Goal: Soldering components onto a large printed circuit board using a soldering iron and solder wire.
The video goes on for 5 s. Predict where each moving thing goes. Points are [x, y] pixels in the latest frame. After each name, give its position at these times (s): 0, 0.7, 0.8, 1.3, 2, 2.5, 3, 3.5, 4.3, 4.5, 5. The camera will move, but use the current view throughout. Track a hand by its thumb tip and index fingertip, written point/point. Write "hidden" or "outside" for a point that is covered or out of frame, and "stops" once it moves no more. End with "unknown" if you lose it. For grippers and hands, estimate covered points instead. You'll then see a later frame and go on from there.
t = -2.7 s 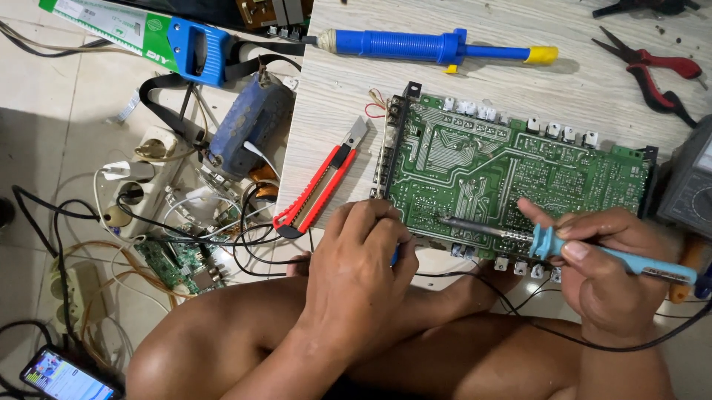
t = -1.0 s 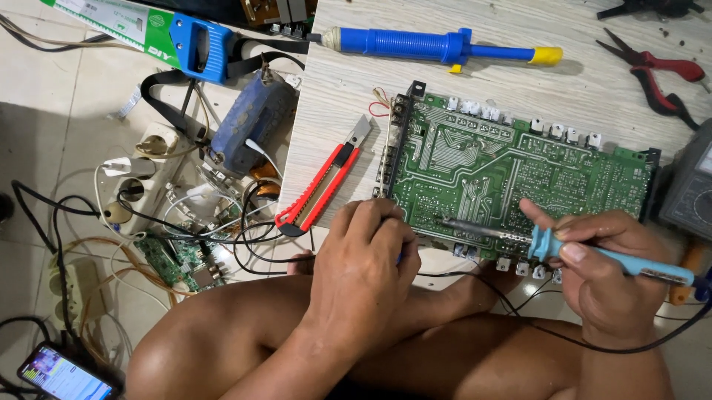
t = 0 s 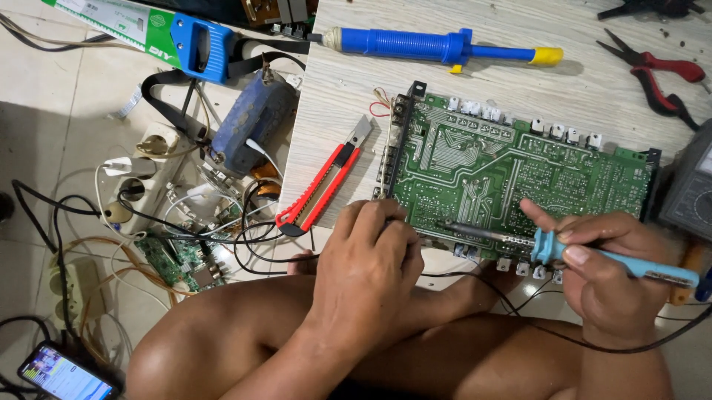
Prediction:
light blue soldering iron: [548, 247] [545, 245] [545, 245] [546, 246] [551, 245] [661, 216] outside [531, 293] [588, 254] [601, 237] [602, 248]
blue solder wire spool: hidden hidden hidden hidden hidden [369, 233] [382, 248] [444, 330] [398, 275] [373, 253] [381, 258]
left hand: [414, 237]/[406, 241] [408, 236]/[407, 241] [411, 236]/[407, 241] [412, 237]/[408, 242] [421, 236]/[407, 242] [387, 214]/[380, 216] [417, 232]/[412, 230] [503, 345]/[487, 335] [432, 273]/[431, 263] [399, 235]/[394, 240] [398, 246]/[398, 237]
right hand: [571, 246]/[570, 242] [569, 242]/[568, 241] [570, 242]/[568, 241] [569, 243]/[569, 243] [575, 244]/[575, 242] [705, 251]/[681, 221] outside [530, 336]/[497, 313] [573, 296]/[544, 277] [614, 297]/[615, 292] [626, 274]/[627, 257]

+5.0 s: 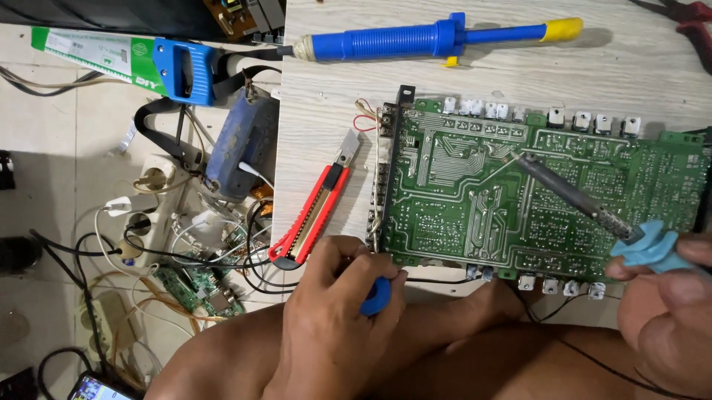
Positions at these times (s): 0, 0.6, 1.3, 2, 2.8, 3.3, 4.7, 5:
light blue soldering iron: [649, 247] [637, 248] [590, 264] [588, 265] [582, 268] [588, 263] [541, 271] [541, 272]
blue solder wire spool: [375, 296] [372, 293] [378, 304] [372, 296] [373, 297] [370, 291] [372, 273] [373, 273]
left hand: [395, 279]/[392, 271] [390, 278]/[389, 270] [396, 294]/[393, 282] [393, 280]/[385, 273] [394, 280]/[387, 273] [391, 276]/[385, 268] [395, 256]/[387, 256] [395, 251]/[386, 251]
right hand: [682, 278]/[682, 257] [674, 273]/[666, 249] [622, 275]/[617, 265] [620, 276]/[617, 269] [615, 277]/[611, 269] [622, 275]/[618, 266] [565, 283]/[565, 272] [567, 284]/[566, 274]

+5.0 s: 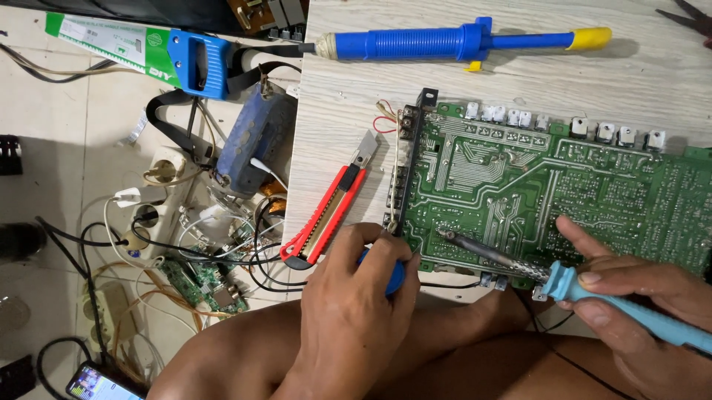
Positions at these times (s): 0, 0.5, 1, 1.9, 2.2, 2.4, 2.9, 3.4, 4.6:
light blue soldering iron: [562, 282] [568, 279] [559, 275] [558, 276] [559, 275] [558, 276] [658, 256] outside [675, 267]
blue solder wire spool: [390, 276] [389, 274] [391, 270] [392, 267] [391, 268] [390, 269] [384, 264] [369, 274] [439, 333]
left hand: [413, 254]/[404, 254] [413, 255]/[404, 254] [414, 251]/[405, 251] [409, 243]/[406, 248] [410, 243]/[406, 247] [409, 244]/[406, 248] [408, 245]/[398, 245] [402, 257]/[392, 254] [487, 333]/[486, 335]
right hand: [588, 296]/[589, 285] [592, 294]/[593, 280] [581, 290]/[584, 277] [581, 287]/[579, 273] [582, 290]/[584, 273] [579, 288]/[580, 272] [694, 315]/[701, 266] outside [621, 308]/[672, 323]

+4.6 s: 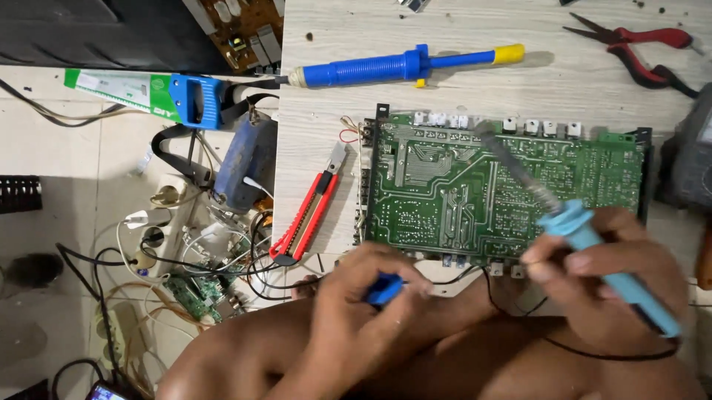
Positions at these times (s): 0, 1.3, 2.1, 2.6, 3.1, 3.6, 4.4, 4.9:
light blue soldering iron: [572, 222] [523, 233] [518, 235] [537, 229] [517, 235] [517, 235] [673, 191] outside
blue solder wire spool: [385, 289] [380, 242] [386, 243] [381, 240] [384, 241] [389, 242] [352, 230] [305, 213]
left hand: [423, 284]/[422, 287] [390, 228]/[389, 228] [390, 226]/[390, 232] [388, 225]/[387, 228] [387, 227]/[387, 232] [389, 226]/[389, 231] [376, 211]/[368, 211] [328, 184]/[318, 188]
right hand: [540, 262]/[573, 267] [546, 239]/[542, 228] [541, 236]/[537, 229] [560, 232]/[558, 227] [539, 239]/[537, 231] [538, 237]/[536, 231] outside/[705, 197] outside

